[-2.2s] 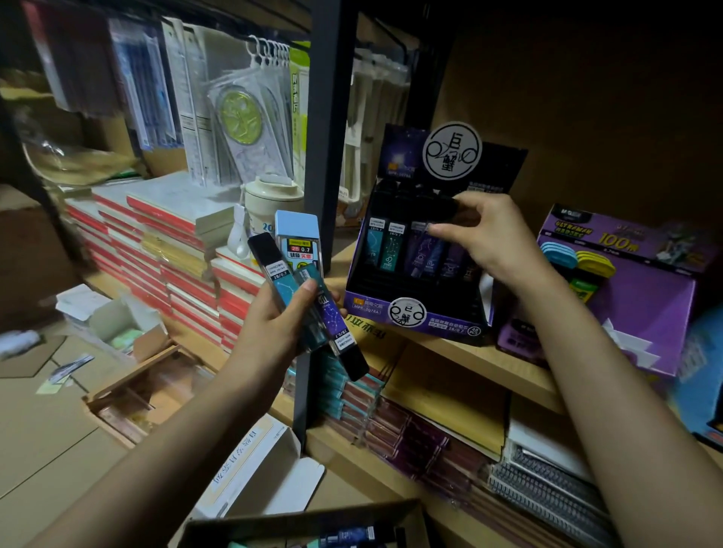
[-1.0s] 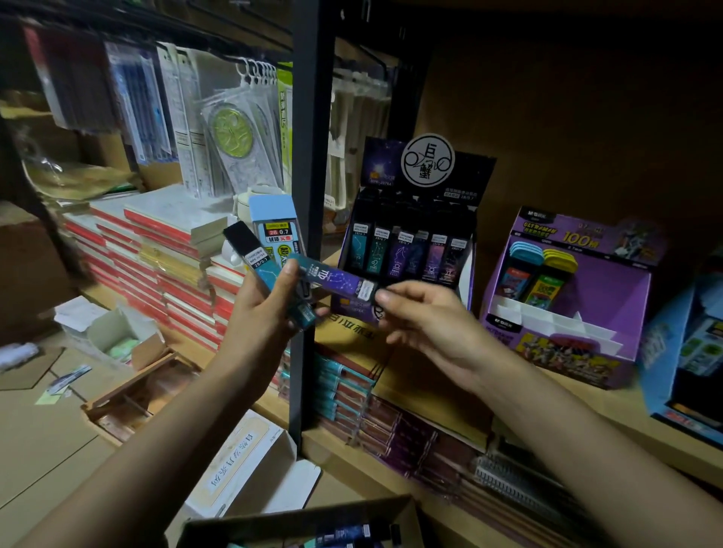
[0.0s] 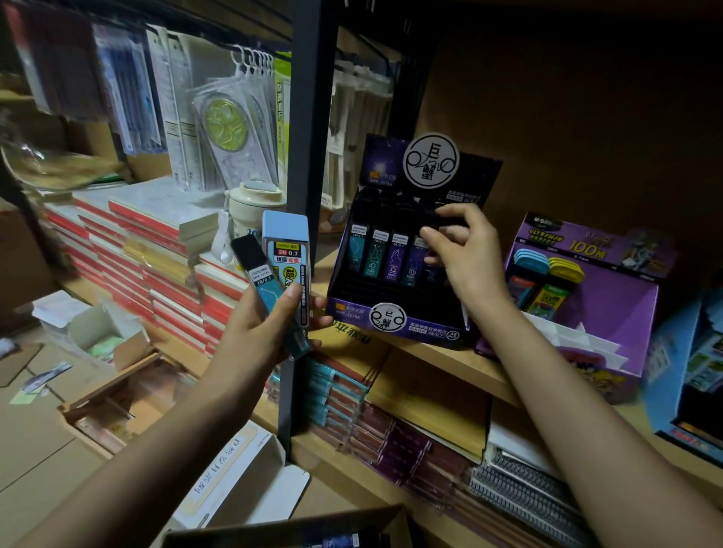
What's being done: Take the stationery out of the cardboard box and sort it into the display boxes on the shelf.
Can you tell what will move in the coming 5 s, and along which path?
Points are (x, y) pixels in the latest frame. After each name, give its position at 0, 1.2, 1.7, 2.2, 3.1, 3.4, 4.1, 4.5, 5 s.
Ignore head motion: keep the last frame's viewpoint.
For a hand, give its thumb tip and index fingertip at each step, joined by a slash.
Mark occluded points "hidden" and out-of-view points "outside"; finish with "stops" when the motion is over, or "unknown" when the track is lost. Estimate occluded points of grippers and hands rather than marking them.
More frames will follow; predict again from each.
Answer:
wide light-blue lead case: (287, 260) (465, 336) outside outside outside stops
teal slim lead case with black cap: (270, 293) (403, 342) (438, 348) (452, 352) (451, 330) (441, 300) (433, 255) (432, 261) (440, 263)
left hand: (289, 284)/(298, 273) (458, 366)/(465, 353) (523, 371)/(521, 363) (534, 381)/(539, 393) (520, 349)/(541, 368) (496, 312)/(503, 317) (380, 337)/(389, 286) (400, 318)/(391, 289) (355, 371)/(357, 343)
right hand: (425, 228)/(432, 213) (484, 303)/(486, 294) outside outside (605, 309)/(600, 304) (509, 278)/(511, 269) (461, 214)/(456, 204) (454, 225)/(450, 217) (461, 241)/(456, 224)

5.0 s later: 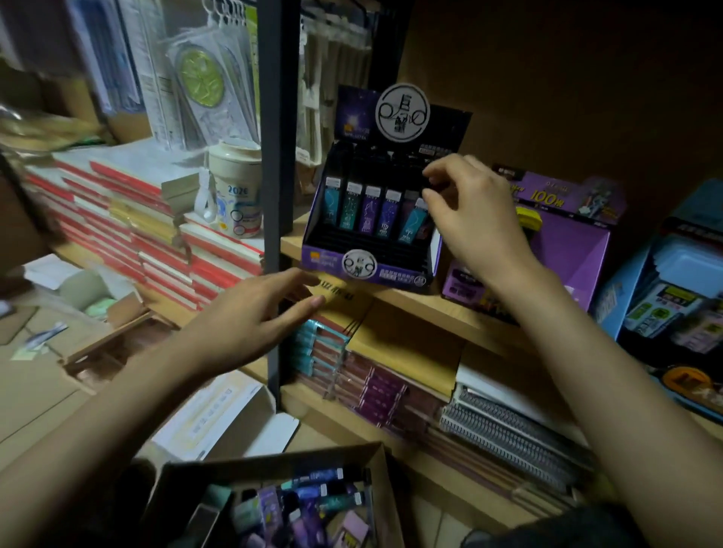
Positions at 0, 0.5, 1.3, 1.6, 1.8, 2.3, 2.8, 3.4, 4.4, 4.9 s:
wide pink lead case: hidden outside outside outside outside outside (335, 512) (372, 432) outside outside
wide pink lead case: hidden hidden hidden hidden outside outside (316, 522) (337, 437) (636, 332) (618, 340)
purple-blue slim lead case with black cap: hidden hidden hidden hidden hidden hidden (290, 503) (312, 403) (551, 290) (537, 306)
purple cartoon lead case: hidden hidden hidden hidden hidden hidden hidden (300, 411) (535, 293) (522, 309)
left hand: (320, 300)/(328, 282) outside outside outside outside outside (311, 512)/(309, 509) (356, 425)/(355, 413) (614, 314)/(588, 306) (600, 320)/(580, 313)
right hand: (424, 185)/(421, 170) (357, 529)/(358, 524) outside/(342, 546) outside outside outside (329, 512)/(327, 500) (363, 411)/(362, 400) outside outside

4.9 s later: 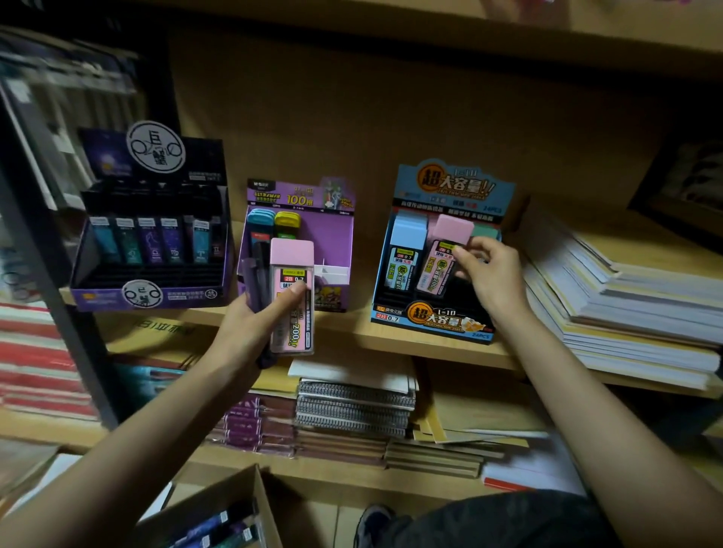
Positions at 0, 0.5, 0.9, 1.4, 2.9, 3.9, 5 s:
wide pink lead case: (291, 296) (304, 295) (337, 296) (440, 244) (441, 269) (366, 266) hidden
purple-blue slim lead case with black cap: (263, 288) (275, 286) (310, 282) (329, 270) (308, 276) (109, 320) (195, 221)
pink-purple gradient slim lead case: hidden hidden hidden (318, 274) (298, 275) (80, 333) (65, 300)
purple cartoon lead case: (251, 294) (263, 289) (300, 290) (307, 287) (286, 285) (62, 333) (17, 314)
left hand: (303, 286)/(309, 286) (315, 287)/(316, 288) (350, 292)/(353, 298) (340, 275)/(344, 292) (321, 276)/(325, 303) (115, 338)/(123, 317) (55, 302)/(73, 310)
right hand: (458, 247)/(455, 242) (450, 258)/(453, 257) (381, 266)/(371, 278) (457, 228)/(451, 222) (452, 246)/(468, 256) (112, 309)/(121, 306) (198, 198)/(203, 181)

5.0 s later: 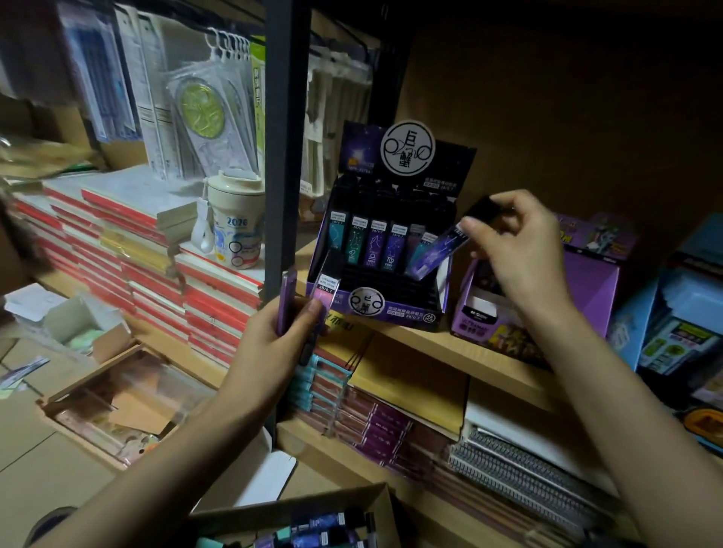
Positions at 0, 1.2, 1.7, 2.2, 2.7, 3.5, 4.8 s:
purple-blue slim lead case with black cap: (451, 241) (435, 241) (434, 243) (434, 245) (432, 248) hidden (430, 254)
pink-purple gradient slim lead case: (323, 301) (326, 301) (326, 301) (324, 300) (321, 296) (336, 251) (333, 237)
purple cartoon lead case: (286, 305) (289, 306) (289, 306) (287, 305) (282, 303) (258, 297) (310, 329)
left hand: (317, 301)/(326, 312) (319, 303)/(329, 309) (320, 305)/(332, 310) (316, 306)/(328, 308) (313, 300)/(323, 308) (274, 282)/(296, 289) (323, 352)/(306, 321)
right hand: (463, 216)/(479, 199) (435, 215)/(439, 200) (432, 213)/(432, 199) (434, 227)/(440, 200) (442, 202)/(430, 187) (352, 228)/(349, 232) (315, 311)/(311, 319)

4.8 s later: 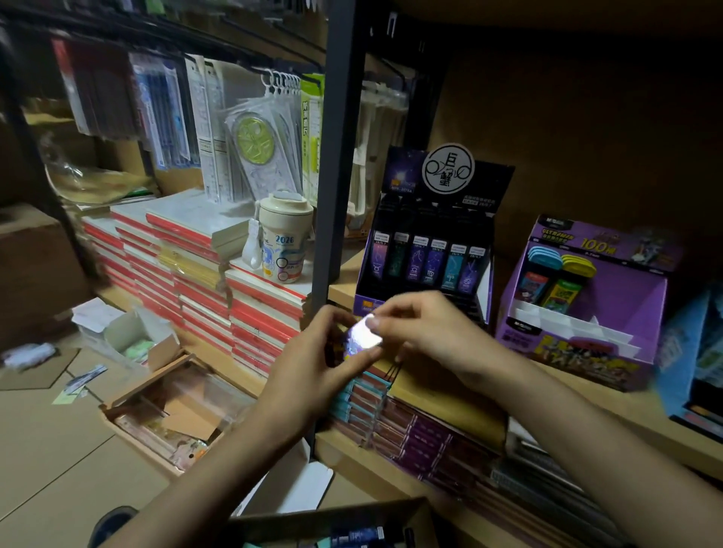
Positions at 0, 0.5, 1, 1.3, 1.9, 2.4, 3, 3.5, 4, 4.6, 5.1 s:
purple cartoon lead case: (360, 338) (375, 318) (414, 368) (501, 368) (649, 271) (596, 300) stops
left hand: (382, 357)/(361, 330) (344, 322)/(349, 312) (413, 339)/(425, 320) (486, 351)/(494, 324) (553, 369)/(544, 330) (532, 376)/(548, 360) outside outside outside outside outside
right hand: (368, 321)/(364, 328) (417, 331)/(419, 325) (419, 349)/(417, 338) (511, 352)/(522, 348) (671, 272)/(685, 266) (601, 303)/(604, 291) outside outside outside outside outside

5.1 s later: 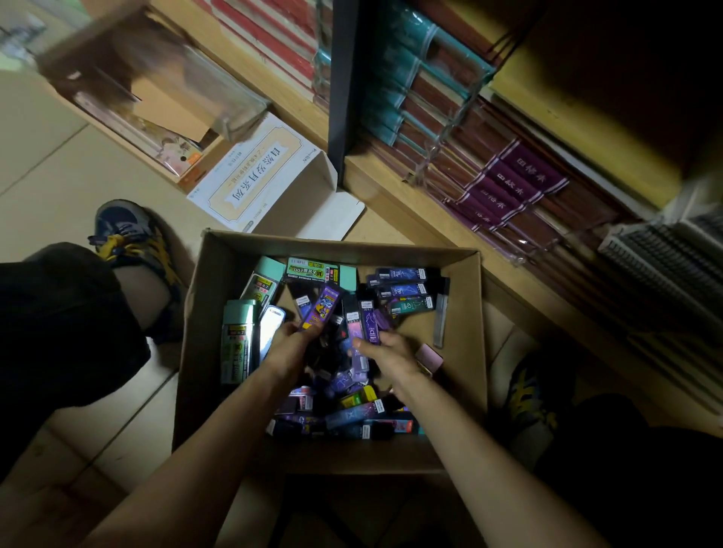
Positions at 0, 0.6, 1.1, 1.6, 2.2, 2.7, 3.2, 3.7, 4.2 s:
violet slim lead case with black cap: (371, 322) (426, 321) (463, 293) hidden hidden hidden hidden hidden hidden
pink-purple gradient slim lead case: (355, 333) (400, 330) (427, 310) (623, 202) hidden hidden hidden hidden hidden
bunch of purple lead cases: (317, 313) (344, 323) (394, 295) (549, 157) hidden hidden hidden hidden hidden
left hand: (322, 323)/(322, 326) (361, 339)/(373, 324) (467, 317)/(453, 291) unknown
right hand: (354, 345)/(353, 339) (399, 343)/(392, 333) (429, 330)/(407, 306) outside unknown

